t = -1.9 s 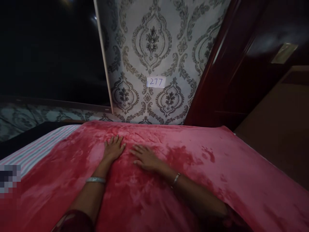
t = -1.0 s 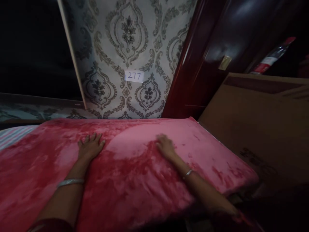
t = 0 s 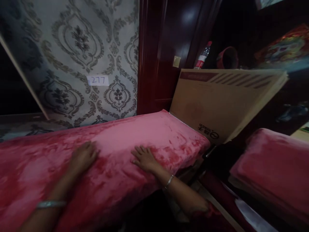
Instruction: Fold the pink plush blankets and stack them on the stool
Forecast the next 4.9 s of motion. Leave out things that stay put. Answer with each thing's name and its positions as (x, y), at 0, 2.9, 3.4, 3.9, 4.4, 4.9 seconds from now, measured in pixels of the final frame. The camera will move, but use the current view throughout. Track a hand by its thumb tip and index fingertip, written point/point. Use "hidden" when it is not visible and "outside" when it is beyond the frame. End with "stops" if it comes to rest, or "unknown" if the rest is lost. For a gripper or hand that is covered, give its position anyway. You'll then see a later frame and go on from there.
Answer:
left hand: (96, 152)/(95, 145) (102, 163)/(104, 152) (106, 160)/(106, 151) stops
right hand: (136, 158)/(135, 149) (198, 136)/(200, 135) (141, 162)/(139, 151) (183, 151)/(186, 145) (122, 177)/(121, 162) (147, 159)/(147, 149)

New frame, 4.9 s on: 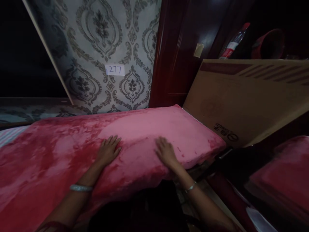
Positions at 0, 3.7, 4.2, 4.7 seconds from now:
right hand: (156, 150)/(156, 140) (188, 120)/(189, 117) (196, 123)/(198, 121) (195, 135)/(196, 132)

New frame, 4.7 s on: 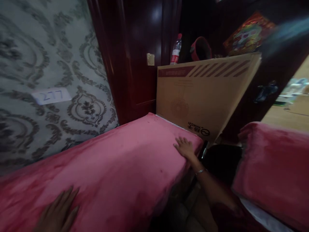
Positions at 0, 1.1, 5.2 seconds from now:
right hand: (174, 144)/(175, 139) outside (155, 161)/(152, 162)

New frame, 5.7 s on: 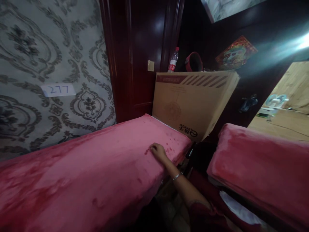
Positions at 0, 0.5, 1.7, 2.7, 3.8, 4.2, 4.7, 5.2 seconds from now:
pink plush blanket: (84, 177) (84, 177) (21, 223) outside outside outside outside outside
right hand: (152, 148)/(149, 149) (162, 145)/(160, 145) (100, 180)/(99, 174) (94, 185)/(98, 184) (97, 185)/(101, 182) (99, 184)/(102, 181) (100, 182)/(103, 179) (98, 184)/(101, 181)

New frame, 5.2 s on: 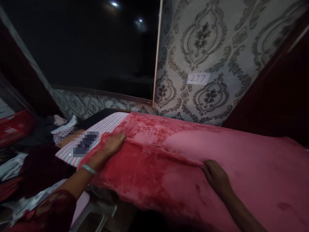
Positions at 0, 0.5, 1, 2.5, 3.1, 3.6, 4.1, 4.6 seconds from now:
pink plush blanket: (193, 164) (189, 165) (194, 167) (197, 170) (213, 169) (209, 165) (212, 167) (220, 170)
left hand: (124, 140)/(125, 142) (127, 143)/(124, 143) (124, 136)/(121, 138) (126, 135)/(125, 135) (192, 157)/(192, 151) (191, 150)/(187, 153) (193, 151)/(189, 153) (195, 151)/(190, 154)
right hand: (202, 167)/(202, 166) (201, 165)/(199, 164) (209, 161)/(207, 164) (208, 159)/(209, 164) (200, 159)/(203, 160) (255, 178)/(252, 166) (247, 173)/(245, 173) (263, 169)/(256, 169)

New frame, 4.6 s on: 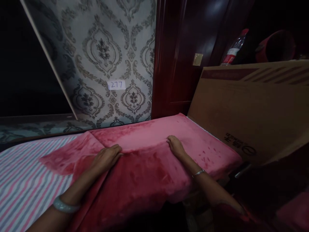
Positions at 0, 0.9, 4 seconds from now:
pink plush blanket: (145, 157) (147, 164) (127, 158)
left hand: (121, 153)/(119, 157) (107, 156)/(106, 157) (15, 199)/(16, 198)
right hand: (167, 141)/(165, 143) (158, 147)/(156, 148) (141, 162)/(137, 158)

